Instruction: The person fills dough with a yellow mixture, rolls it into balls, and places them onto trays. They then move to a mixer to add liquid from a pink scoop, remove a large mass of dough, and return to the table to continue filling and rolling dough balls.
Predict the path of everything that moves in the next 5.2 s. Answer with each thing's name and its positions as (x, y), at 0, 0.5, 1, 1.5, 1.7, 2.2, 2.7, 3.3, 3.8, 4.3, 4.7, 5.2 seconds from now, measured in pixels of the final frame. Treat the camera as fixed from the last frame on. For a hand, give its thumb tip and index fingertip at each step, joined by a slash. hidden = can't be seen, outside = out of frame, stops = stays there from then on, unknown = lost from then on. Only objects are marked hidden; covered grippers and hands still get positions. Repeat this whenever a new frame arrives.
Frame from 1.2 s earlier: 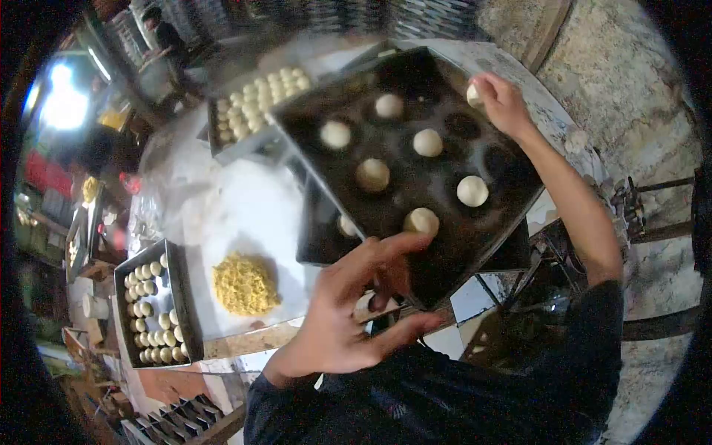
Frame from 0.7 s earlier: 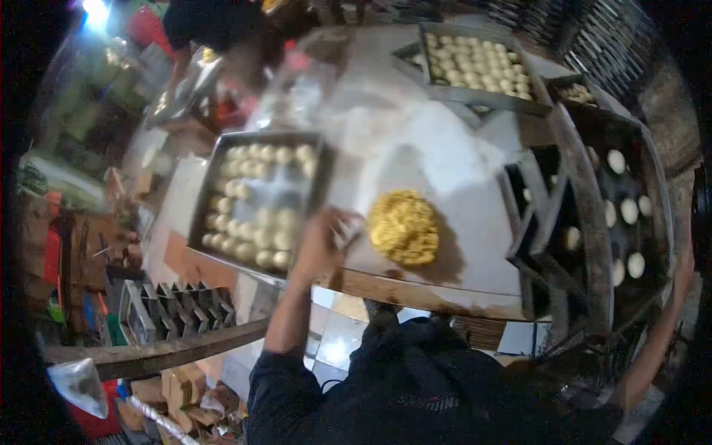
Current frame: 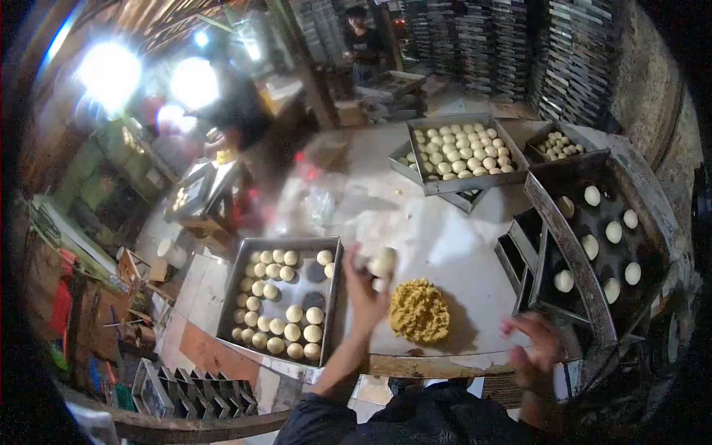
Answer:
pale dough ball: (382, 263) (498, 333) (359, 426) (334, 390) (344, 351) (385, 297) (392, 296) (304, 380) outside outside (610, 374) (658, 329)
pinch of yellow filling: hidden hidden hidden hidden hidden hidden (425, 285) (304, 380) hidden hidden hidden hidden
left hand: (389, 270)/(362, 244) (503, 341)/(497, 323) (368, 423)/(375, 411) (328, 391)/(339, 370) (338, 351)/(339, 326) (384, 295)/(383, 281) (390, 293)/(393, 284) (324, 388)/(304, 364) outside outside/(455, 441) (621, 392)/(626, 333) (644, 346)/(645, 337)
right hand: (508, 345)/(510, 319) (514, 361)/(520, 322) (371, 410)/(367, 395) (408, 326)/(410, 315) (415, 304)/(418, 289) (424, 308)/(425, 306) (432, 280)/(426, 276) (311, 396)/(317, 374) outside outside/(479, 441) (606, 383)/(617, 365) (662, 347)/(668, 324)

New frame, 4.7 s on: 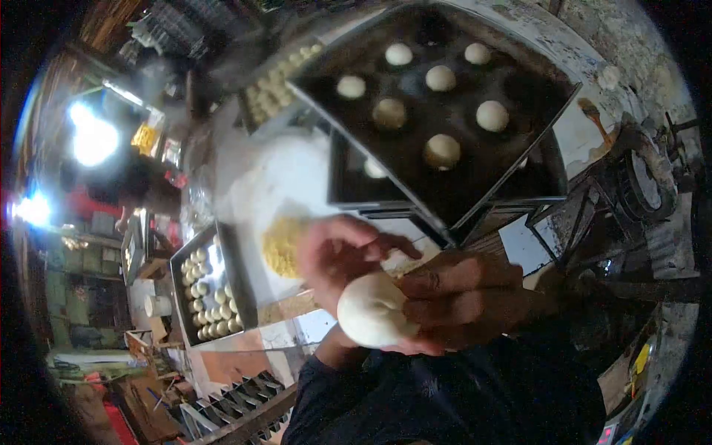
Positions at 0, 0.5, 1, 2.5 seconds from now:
pale dough ball: (375, 310) (525, 202) (514, 87) (432, 84)
left hand: (417, 344)/(344, 246) (530, 229)/(528, 212) (341, 310)/(335, 262) (291, 269)/(282, 246)
right hand: (401, 317)/(389, 294) (533, 251)/(523, 199) (514, 97)/(509, 73) (289, 275)/(280, 243)

